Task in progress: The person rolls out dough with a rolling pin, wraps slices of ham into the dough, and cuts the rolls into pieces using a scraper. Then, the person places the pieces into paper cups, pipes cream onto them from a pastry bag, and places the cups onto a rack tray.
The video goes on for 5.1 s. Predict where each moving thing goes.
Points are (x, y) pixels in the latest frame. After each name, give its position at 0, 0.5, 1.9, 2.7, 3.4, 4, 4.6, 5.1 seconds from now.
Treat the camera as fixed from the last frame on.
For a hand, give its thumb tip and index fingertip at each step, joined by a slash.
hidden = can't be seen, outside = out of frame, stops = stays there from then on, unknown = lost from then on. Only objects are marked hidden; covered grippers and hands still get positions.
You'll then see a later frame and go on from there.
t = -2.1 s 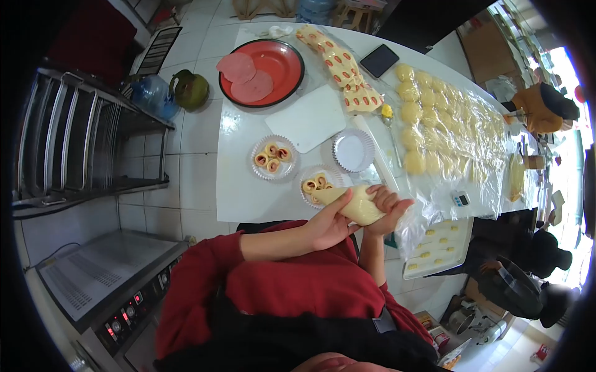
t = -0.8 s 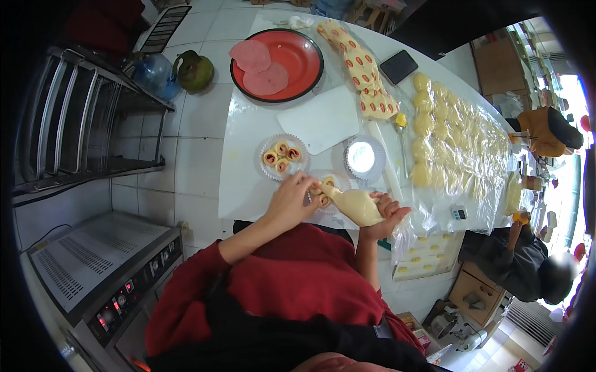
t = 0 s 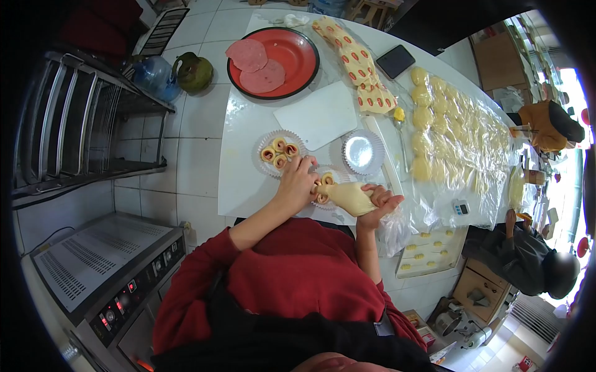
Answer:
pastry bag of cream: (351, 197) (357, 194) (357, 205) (369, 216) (364, 214) (361, 218) (353, 216) (371, 207)
left hand: (314, 193)/(316, 182) (316, 198)/(318, 182) (350, 189)/(360, 191) (356, 190)/(373, 200) (351, 192)/(366, 202) (336, 195)/(352, 204) (333, 196)/(349, 201) (364, 199)/(372, 181)
right hand: (405, 198)/(381, 207) (408, 201)/(383, 207) (399, 207)/(376, 215) (418, 223)/(394, 232) (410, 213)/(388, 225) (416, 217)/(392, 229) (398, 213)/(377, 226) (435, 207)/(407, 222)

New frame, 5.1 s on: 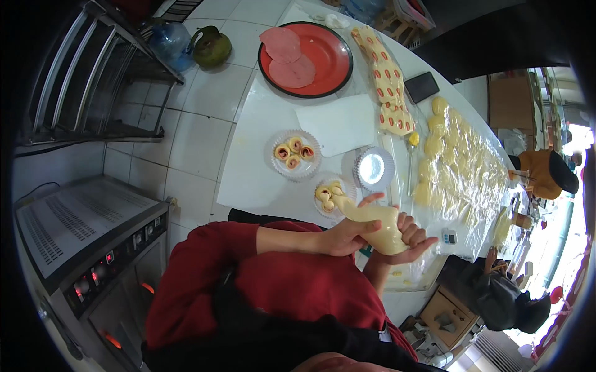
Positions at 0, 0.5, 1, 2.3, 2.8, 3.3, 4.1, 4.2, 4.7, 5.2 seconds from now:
pastry bag of cream: (380, 227) (337, 189) (331, 186) (323, 171) (334, 175) (331, 174) (340, 182) (339, 181) (328, 179) (345, 190)
left hand: (378, 220)/(386, 203) (324, 158)/(329, 165) (312, 154)/(316, 170) (302, 134)/(306, 151) (316, 139)/(317, 156) (322, 144)/(320, 156) (314, 159)/(327, 164) (315, 157)/(326, 162) (314, 151)/(319, 156) (337, 174)/(342, 161)
right hand: (437, 238)/(409, 246) (383, 185)/(360, 202) (370, 168)/(353, 191) (356, 158)/(341, 178) (370, 168)/(351, 185) (358, 165)/(344, 182) (375, 175)/(356, 191) (372, 172)/(353, 188) (354, 170)/(341, 187) (395, 186)/(371, 202)

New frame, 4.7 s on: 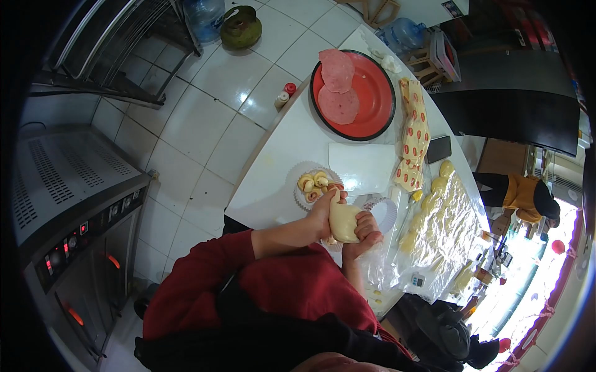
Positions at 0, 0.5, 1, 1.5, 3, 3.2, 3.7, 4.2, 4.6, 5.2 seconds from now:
pastry bag of cream: (343, 220) (358, 236) (342, 233) (342, 231) (391, 174) stops
paper cup of ham rolls: (317, 187) (317, 187) (317, 187) (317, 187) (319, 190) (320, 189) (174, 186) hidden hidden hidden
left hand: (335, 189)/(340, 197) (362, 228)/(364, 213) (339, 205)/(342, 214) (335, 204)/(338, 213) (316, 171)/(314, 170) (310, 165)/(307, 166) (123, 179)/(145, 167) (51, 197)/(56, 185) (33, 164)/(36, 155) (36, 160)/(39, 155)
right hand: (382, 233)/(362, 239) (407, 252)/(383, 259) (383, 248)/(362, 252) (382, 241)/(362, 247) (336, 197)/(346, 188) (336, 195)/(338, 184) (219, 152)/(192, 148) unknown

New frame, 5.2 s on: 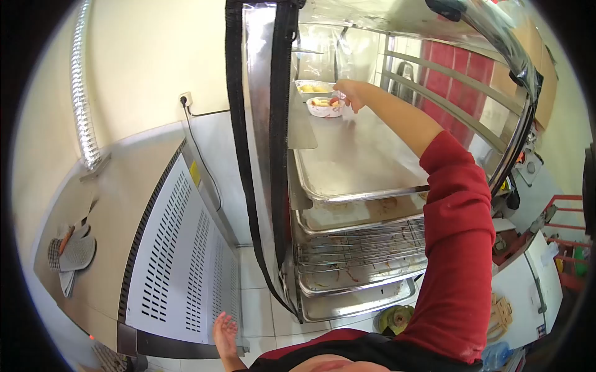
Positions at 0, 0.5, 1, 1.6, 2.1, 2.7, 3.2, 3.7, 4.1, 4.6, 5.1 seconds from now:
paper cup of ham rolls: hidden hidden hidden hidden hidden (406, 118) (369, 108) (318, 152) hidden hidden hidden
left hand: (218, 319)/(222, 313) (265, 307)/(274, 303) outside outside outside/(298, 371) (200, 312)/(206, 303) outside unknown
right hand: (330, 86)/(339, 93) outside/(469, 330) unknown

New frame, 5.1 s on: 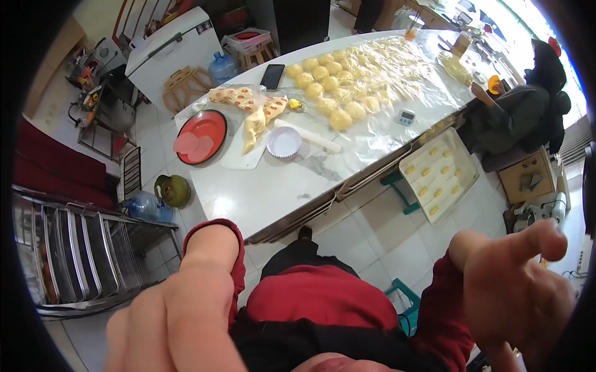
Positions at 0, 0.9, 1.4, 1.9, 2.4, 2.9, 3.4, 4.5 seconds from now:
white rolling pin: (310, 136) (302, 135) (308, 136) (314, 145) (166, 233) (164, 260) (169, 267) (168, 260)
dough ball: hidden (404, 99) (404, 99) (371, 111) (308, 138) (239, 197) (236, 198) (256, 130)
white cutting board: (242, 146) (242, 146) (242, 146) (242, 146) (242, 146) (245, 145) (251, 137) (251, 137)
right hand: (502, 359)/(528, 336) (439, 104)/(439, 104) (438, 107)/(439, 109) (458, 127)/(459, 130) (310, 142)/(305, 133) (236, 170)/(227, 159) (234, 199)/(223, 185) (253, 139)/(251, 120)

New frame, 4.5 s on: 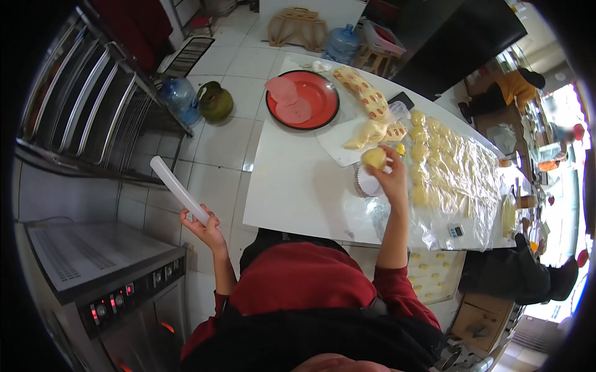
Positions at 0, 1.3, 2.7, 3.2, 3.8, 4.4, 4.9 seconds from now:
white rolling pin: (181, 192) (211, 145) (169, 209) (178, 194) (192, 168) (219, 141) (297, 194)
dough ball: (374, 158) (387, 159) (387, 159) (387, 159) (387, 157) (307, 176) (293, 161)
left hand: (213, 216)/(189, 207) (236, 174)/(212, 160) (201, 230)/(178, 223) (209, 219)/(186, 210) (217, 196)/(195, 181) (233, 167)/(218, 156) (279, 198)/(284, 177)
right hand: (368, 167)/(380, 147) (401, 148)/(401, 146) (301, 182)/(306, 160) (297, 178)/(306, 157) (382, 158)/(395, 146) (307, 195)/(302, 168) (312, 202)/(314, 181)

